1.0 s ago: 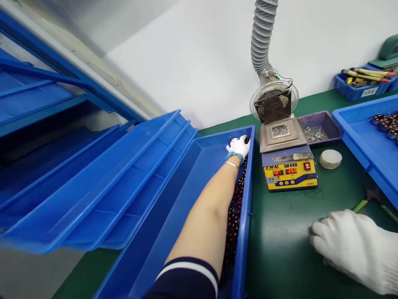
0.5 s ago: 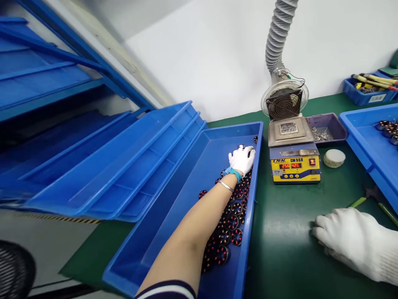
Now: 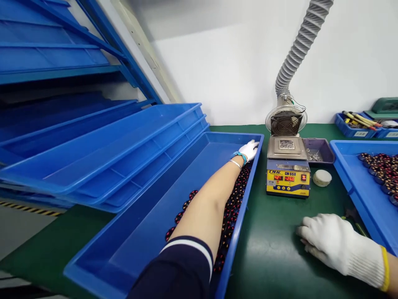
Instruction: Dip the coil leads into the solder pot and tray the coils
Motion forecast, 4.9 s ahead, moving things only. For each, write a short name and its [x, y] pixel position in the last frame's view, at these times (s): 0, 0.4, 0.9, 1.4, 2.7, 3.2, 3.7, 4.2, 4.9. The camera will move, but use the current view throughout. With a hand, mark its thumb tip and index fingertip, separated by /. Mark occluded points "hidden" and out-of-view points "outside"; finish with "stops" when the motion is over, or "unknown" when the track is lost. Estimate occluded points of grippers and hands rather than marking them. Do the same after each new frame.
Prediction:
flat metal scraper: [291, 167] [291, 167] [290, 168] [305, 152] [294, 133] [297, 133] [299, 134] [300, 137] [292, 138]
black and red ring coil: [256, 146] [248, 166] hidden hidden hidden hidden hidden hidden hidden
left hand: [260, 149]/[259, 144] [254, 169]/[254, 166] [242, 168]/[240, 164] [264, 201]/[265, 192] [289, 259]/[286, 245] [290, 261]/[287, 247] [290, 262]/[287, 246] [289, 260]/[286, 247] [290, 265]/[287, 248]
right hand: [308, 241]/[309, 242] [307, 242]/[309, 241] [298, 178]/[294, 164] [312, 158]/[307, 151] [301, 131]/[297, 128] unknown

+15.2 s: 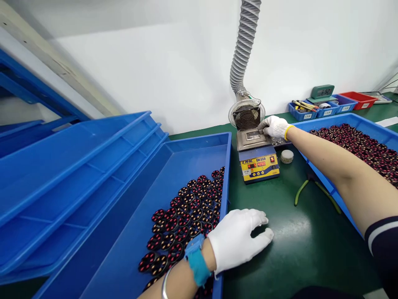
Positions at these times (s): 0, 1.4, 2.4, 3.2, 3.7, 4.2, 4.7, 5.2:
flat metal scraper: [258, 130] [263, 135] [256, 133] [258, 133] [284, 130] [281, 133] [280, 134] [275, 130]
right hand: [265, 132]/[259, 129] [267, 136]/[265, 136] [263, 139]/[260, 137] [266, 136]/[263, 135] [286, 131]/[285, 130] [288, 137]/[284, 136] [289, 138]/[284, 137] [283, 136]/[278, 128]

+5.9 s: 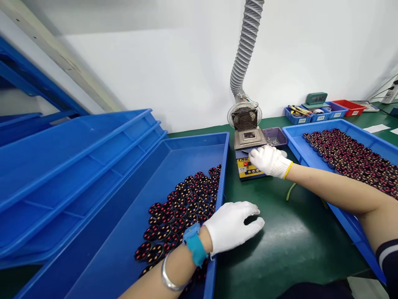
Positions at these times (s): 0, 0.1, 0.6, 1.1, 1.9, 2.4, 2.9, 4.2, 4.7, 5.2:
flat metal scraper: [248, 151] [249, 151] [251, 150] [256, 148] [268, 150] [272, 146] [276, 143] [259, 150] [264, 147] [267, 147]
right hand: [254, 158]/[254, 156] [256, 156]/[257, 156] [260, 155]/[260, 157] [261, 156]/[260, 154] [275, 154]/[277, 154] unknown

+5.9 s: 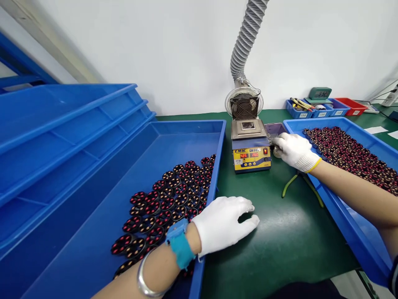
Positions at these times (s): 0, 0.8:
flat metal scraper: [274, 141] [257, 147]
left hand: [258, 220]/[255, 212] [108, 200]/[113, 193]

